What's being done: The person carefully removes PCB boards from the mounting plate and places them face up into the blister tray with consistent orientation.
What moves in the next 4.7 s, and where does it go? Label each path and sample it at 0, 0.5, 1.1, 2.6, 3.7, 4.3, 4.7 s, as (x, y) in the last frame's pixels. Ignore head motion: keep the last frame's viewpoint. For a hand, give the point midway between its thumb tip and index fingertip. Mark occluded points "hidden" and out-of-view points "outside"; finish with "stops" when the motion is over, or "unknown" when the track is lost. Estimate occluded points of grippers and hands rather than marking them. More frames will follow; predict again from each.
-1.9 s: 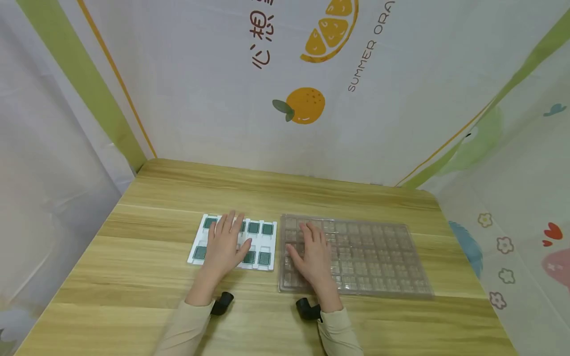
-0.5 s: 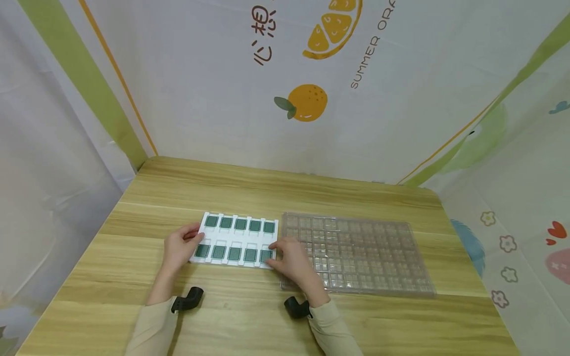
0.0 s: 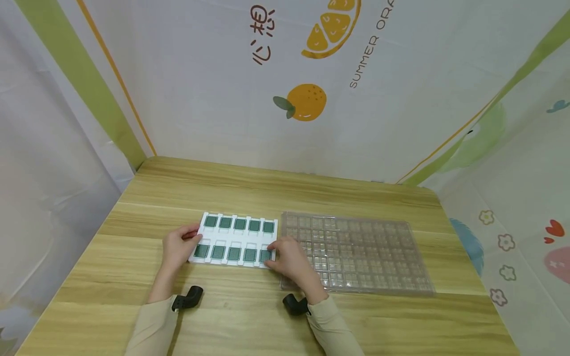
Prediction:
small green square PCB: (265, 256) (266, 254) (275, 245) (287, 227) (291, 219) stops
right hand: (262, 259) (263, 257) (271, 248) (282, 230) (288, 221) stops

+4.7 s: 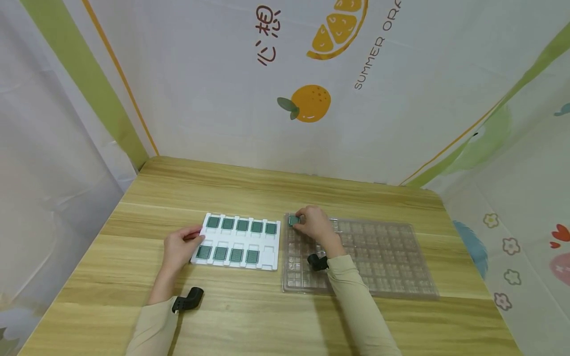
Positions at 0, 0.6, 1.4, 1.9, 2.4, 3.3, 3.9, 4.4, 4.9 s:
right hand: (291, 222) (291, 222) (287, 229) (281, 235) (272, 242) (256, 253) (250, 256) stops

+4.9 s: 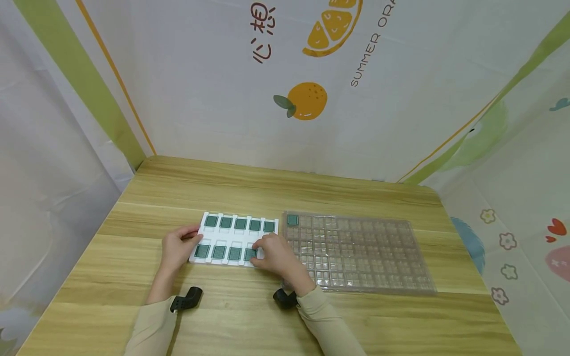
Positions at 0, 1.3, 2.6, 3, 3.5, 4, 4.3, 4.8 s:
small green square PCB: (251, 254) (263, 242) (285, 231) (290, 227) (298, 224) (302, 223) stops
right hand: (247, 256) (260, 244) (281, 233) (286, 230) (295, 227) (299, 225) stops

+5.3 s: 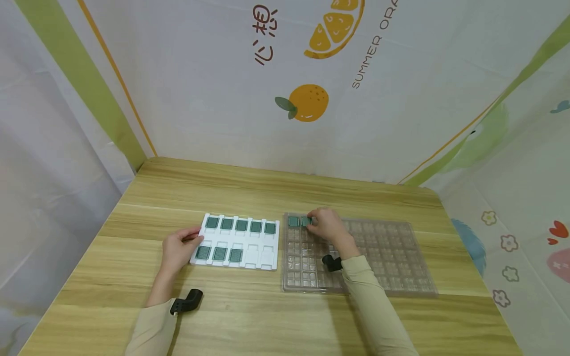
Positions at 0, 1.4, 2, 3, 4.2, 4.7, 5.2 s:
right hand: (303, 222) (301, 222) (294, 227) (269, 241) (240, 252) (235, 256) (233, 257)

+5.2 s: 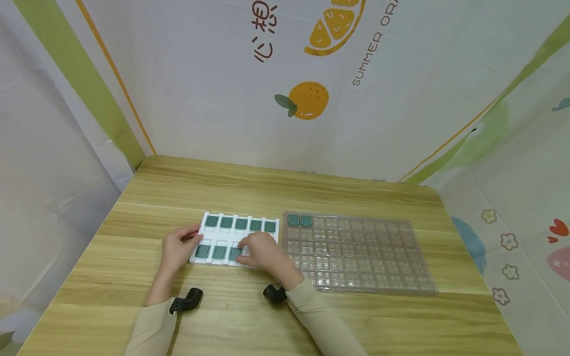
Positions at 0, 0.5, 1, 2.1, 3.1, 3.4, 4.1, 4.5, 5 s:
small green square PCB: (235, 254) (235, 254) (235, 253) (256, 241) (278, 235) (285, 233) (300, 230) (308, 225) (318, 220)
right hand: (232, 256) (233, 255) (233, 254) (252, 243) (274, 238) (281, 236) (298, 232) (304, 227) (315, 221)

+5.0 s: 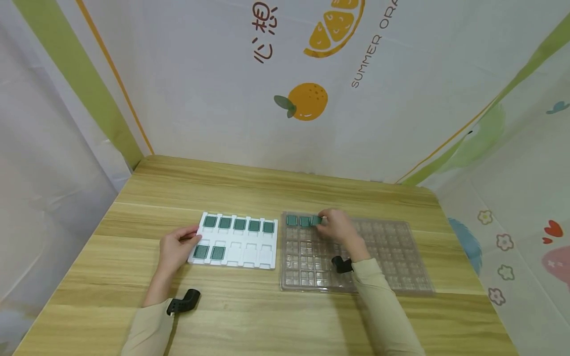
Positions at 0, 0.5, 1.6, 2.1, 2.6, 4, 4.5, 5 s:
right hand: (314, 221) (315, 222) (315, 222) (310, 222) (301, 225) (251, 239) (229, 247) (218, 253)

